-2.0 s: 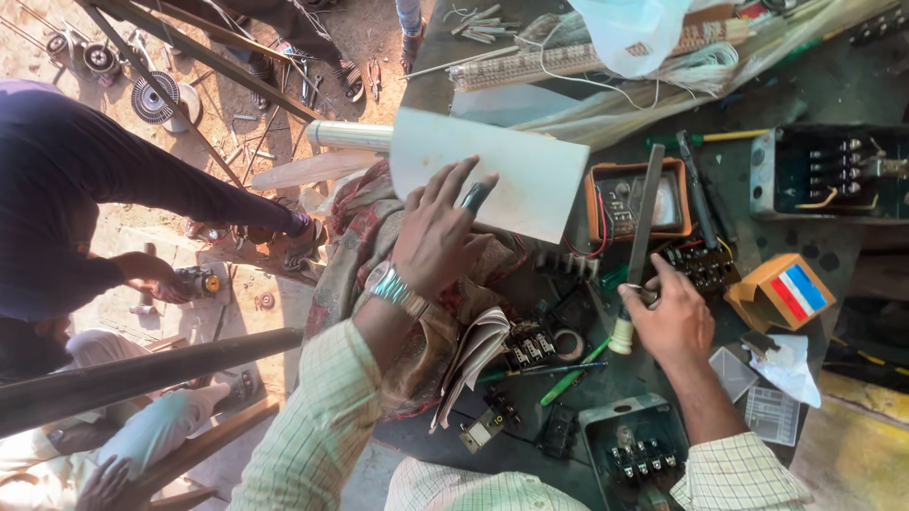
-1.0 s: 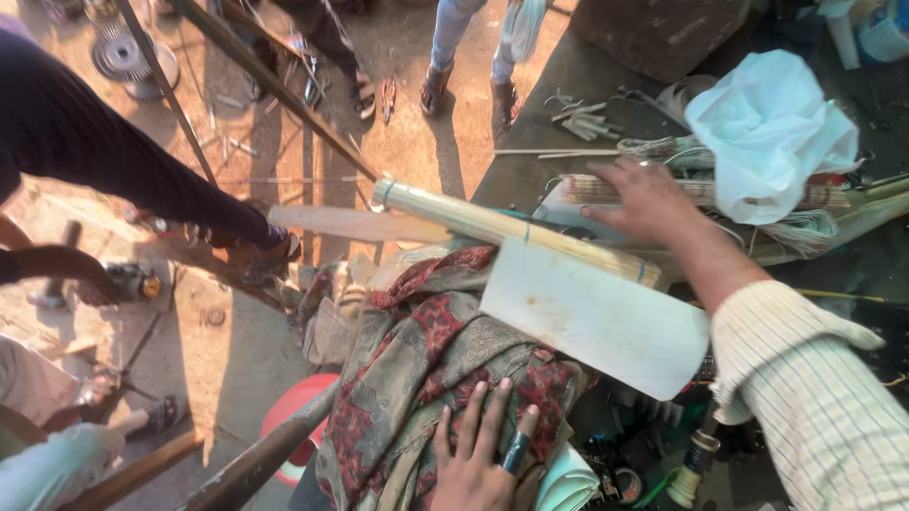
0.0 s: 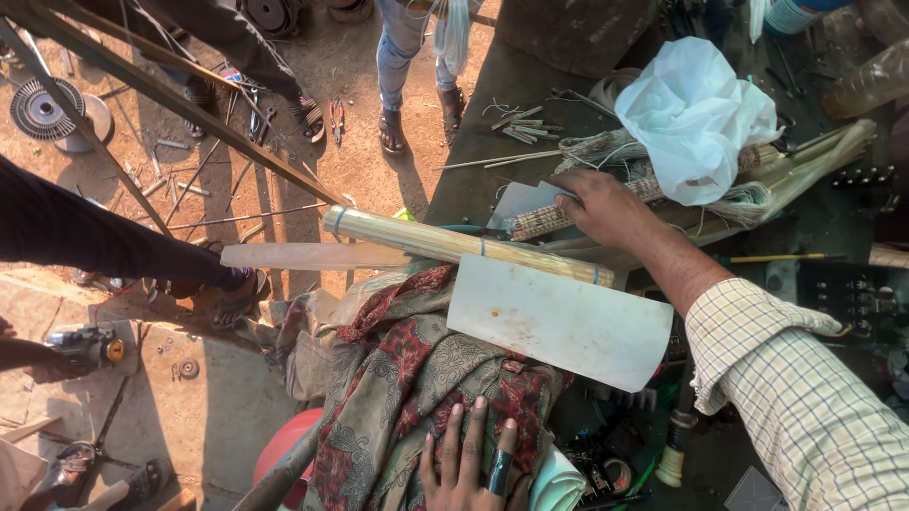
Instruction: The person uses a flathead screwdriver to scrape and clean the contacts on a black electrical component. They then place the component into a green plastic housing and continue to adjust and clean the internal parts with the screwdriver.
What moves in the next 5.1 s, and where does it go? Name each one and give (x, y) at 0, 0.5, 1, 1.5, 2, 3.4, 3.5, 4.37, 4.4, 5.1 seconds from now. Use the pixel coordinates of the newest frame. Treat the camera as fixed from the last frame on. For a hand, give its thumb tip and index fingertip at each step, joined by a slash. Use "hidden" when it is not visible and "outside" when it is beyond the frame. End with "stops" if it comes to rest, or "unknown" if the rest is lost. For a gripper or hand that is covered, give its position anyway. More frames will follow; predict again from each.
small black piece: (564, 193) (672, 233) (685, 293) (577, 184) hidden hidden hidden (595, 185) (601, 192) outside
left hand: (527, 475)/(509, 424) (503, 468)/(483, 413) (487, 463)/(468, 405) (520, 467)/(498, 417) (533, 466)/(525, 438) (534, 449)/(536, 421) (534, 451)/(535, 417) (547, 458)/(532, 400) (548, 458)/(532, 399) outside
right hand: (549, 197)/(542, 175) (667, 225)/(663, 232) (674, 288)/(663, 286) (558, 185)/(550, 178) (487, 159)/(487, 150) (505, 168)/(504, 156) (504, 173)/(503, 161) (576, 190)/(556, 187) (587, 196)/(566, 190) outside

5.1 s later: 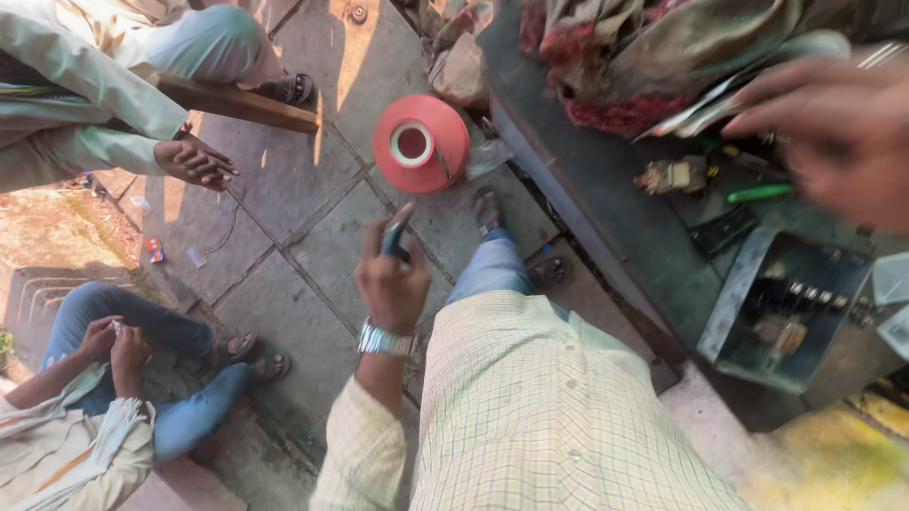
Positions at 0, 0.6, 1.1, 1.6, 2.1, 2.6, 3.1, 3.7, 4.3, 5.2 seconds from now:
small black piece: (687, 216) (530, 386) (481, 361) (479, 349) (493, 329) (501, 196) (469, 208) (429, 138) (458, 232) (499, 368)
left hand: (412, 242)/(407, 215) (271, 290)/(266, 271) (275, 282)/(279, 268) (245, 299)/(262, 276) (276, 278)/(301, 252) (297, 175)/(315, 142) (271, 92)/(289, 68) (273, 53)/(288, 38) (428, 152)/(419, 149) (504, 243)/(545, 232)
right hand: (787, 133)/(739, 134) (514, 373)/(512, 363) (454, 354)/(465, 345) (448, 335)/(469, 331) (465, 318)/(475, 319) (467, 186)/(477, 194) (452, 196)/(449, 200) (422, 124)/(413, 129) (486, 241)/(495, 236) (503, 342)/(501, 336)

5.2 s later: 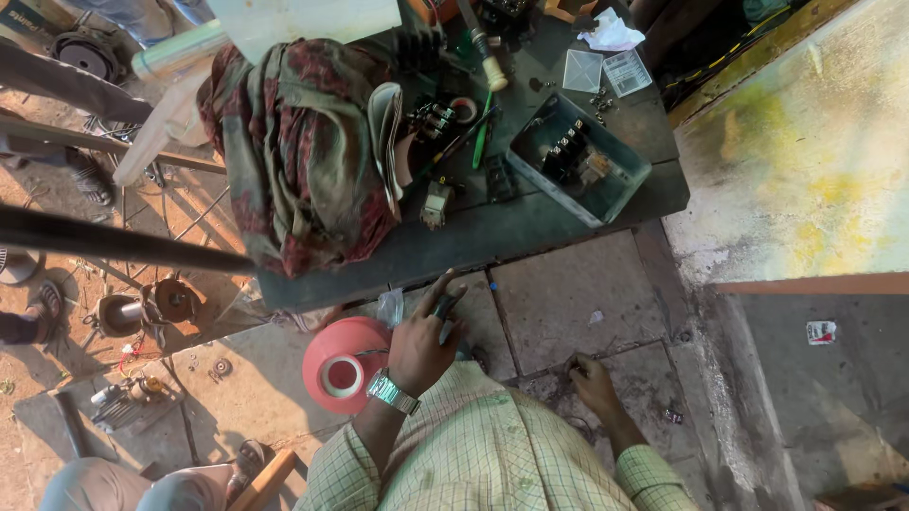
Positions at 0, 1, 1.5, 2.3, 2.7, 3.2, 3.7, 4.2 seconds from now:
dark green housing box with contact block: (578, 159) (578, 159) (569, 176) (573, 159) (568, 178) (561, 137) stops
small black piece: (578, 369) (661, 137) (580, 87) (573, 80) (610, 102) (583, 148) (597, 186) (618, 199)
left hand: (457, 325)/(461, 287) (540, 185)/(529, 173) (544, 198)/(518, 186) (557, 185)/(539, 142) (546, 197)/(539, 189) (572, 159)/(568, 138) (595, 189)/(589, 180) (617, 215)/(617, 193)
right hand: (554, 356)/(549, 355) (645, 142)/(639, 131) (570, 92)/(565, 85) (560, 89)/(563, 83) (593, 109)/(591, 105) (570, 160)/(562, 146) (587, 198)/(570, 183) (606, 212)/(590, 199)

